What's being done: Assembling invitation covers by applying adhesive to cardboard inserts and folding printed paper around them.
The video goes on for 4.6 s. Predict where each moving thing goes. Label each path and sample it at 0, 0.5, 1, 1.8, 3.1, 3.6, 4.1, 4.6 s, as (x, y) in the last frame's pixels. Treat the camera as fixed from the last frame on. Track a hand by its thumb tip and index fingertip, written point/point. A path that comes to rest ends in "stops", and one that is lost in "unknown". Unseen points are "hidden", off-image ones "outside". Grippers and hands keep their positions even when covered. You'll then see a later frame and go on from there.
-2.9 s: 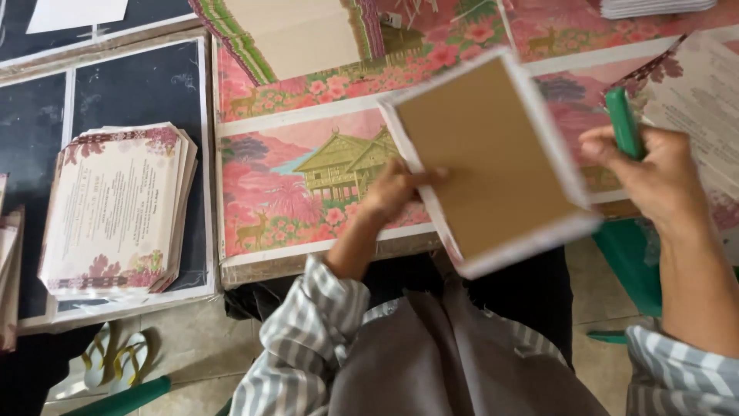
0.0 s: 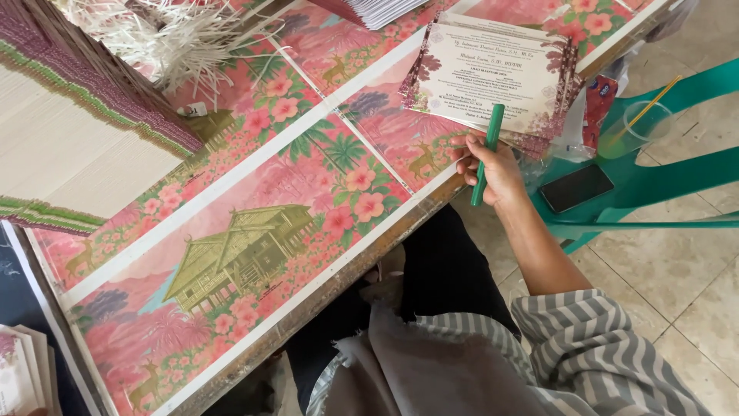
green folding tool: (487, 154) (486, 153) (487, 153) (390, 123) (305, 151) (357, 126) (418, 104) (418, 102)
invitation cover with cardboard insert: hidden hidden (139, 257) (320, 224) (313, 245) (302, 250) (318, 232) (287, 179)
right hand: (467, 137)/(455, 141) (466, 136)/(455, 141) (465, 139)/(455, 142) (392, 123)/(392, 113) (321, 170)/(301, 148) (375, 139)/(359, 120) (430, 116)/(422, 98) (434, 119)/(425, 99)

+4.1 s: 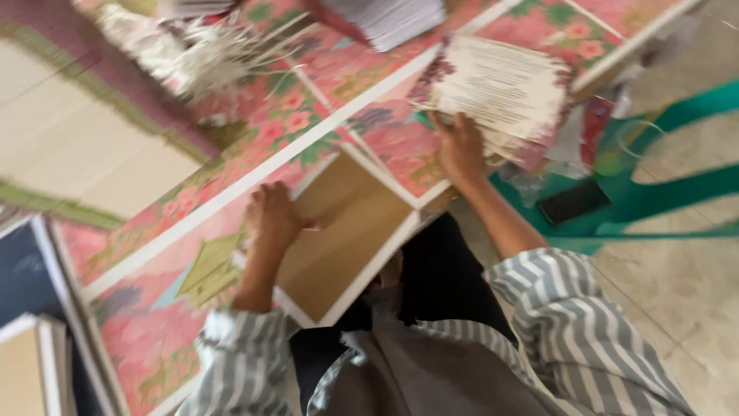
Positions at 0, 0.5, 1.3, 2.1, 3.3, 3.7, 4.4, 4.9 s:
green folding tool: (425, 119) (425, 117) (430, 118) (413, 137) (362, 149) (397, 120) (392, 157) (387, 190)
invitation cover with cardboard insert: (329, 235) (289, 183) (336, 249) (301, 205) (321, 209) (259, 179) (386, 242) (383, 241)
left hand: (312, 221)/(274, 182) (277, 182)/(250, 151) (359, 264)/(336, 228) (354, 211)/(325, 198) (307, 223)/(280, 198) (257, 205)/(254, 223) (366, 269)/(362, 255) (359, 257)/(362, 243)
right hand: (436, 130)/(429, 114) (440, 133)/(432, 114) (444, 135)/(436, 115) (416, 157)/(413, 152) (378, 164)/(361, 147) (408, 128)/(395, 112) (351, 227)/(334, 236) (386, 212)/(378, 189)

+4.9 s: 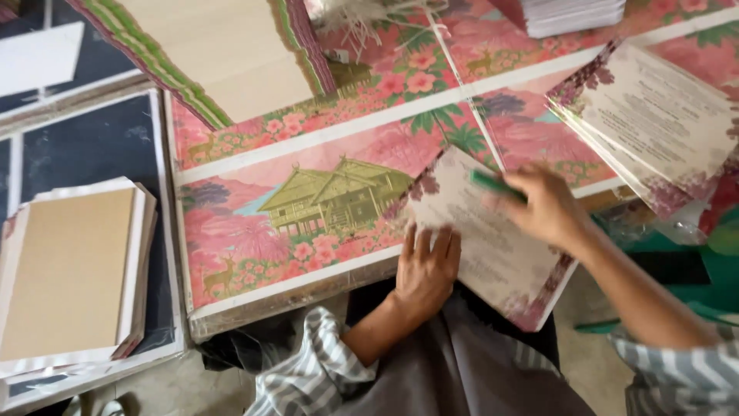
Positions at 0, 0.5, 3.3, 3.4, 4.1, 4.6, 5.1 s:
green folding tool: (497, 186) (597, 153) (578, 230) (568, 211) (564, 222) (585, 152) (439, 148)
invitation cover with cardboard insert: (483, 237) (491, 181) hidden hidden hidden hidden hidden
invitation cover with cardboard insert: (67, 275) (67, 275) (175, 233) (275, 213) (456, 209) (445, 207) (446, 212)
left hand: (451, 243)/(458, 230) (432, 210)/(437, 200) (233, 220)/(217, 221) (313, 224)/(306, 219) (423, 173)/(401, 140) (415, 154)/(417, 149) (448, 179)/(427, 151)
right hand: (487, 207)/(486, 181) (552, 171)/(569, 174) (563, 180)/(542, 188) (550, 193)/(530, 202) (535, 233)/(541, 224) (561, 156)/(589, 172) (449, 159)/(445, 136)

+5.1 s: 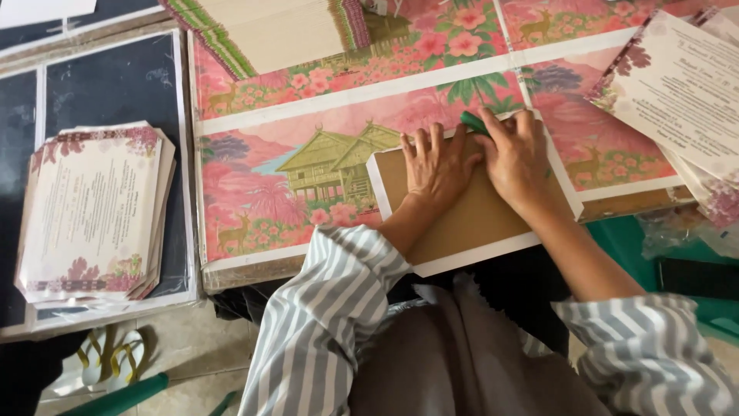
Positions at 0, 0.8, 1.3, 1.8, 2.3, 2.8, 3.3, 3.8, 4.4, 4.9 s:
green folding tool: (475, 122) (459, 122) (442, 115) (613, 110) (587, 148) outside outside (648, 170) (450, 184) (429, 200)
invitation cover with cardboard insert: (473, 194) (469, 198) (472, 196) (467, 193) (492, 147) (420, 200) (423, 201) (424, 159) (430, 148) (429, 152)
floral printed invitation card: (681, 90) (681, 90) (681, 90) outside outside outside (733, 95) (726, 94) stops
left hand: (479, 158)/(460, 124) (459, 156)/(451, 129) (347, 148)/(354, 135) (445, 206)/(439, 122) (463, 107)/(468, 122) (399, 186)/(378, 146) (446, 253)/(438, 192) (482, 193)/(462, 164) (465, 206)/(452, 151) (407, 137)/(387, 104)
right hand: (484, 136)/(483, 110) (482, 141)/(471, 120) (454, 141)/(442, 114) (601, 124)/(636, 87) (568, 160)/(591, 156) outside outside (650, 192)/(659, 166) (485, 191)/(471, 174) (466, 213)/(445, 201)

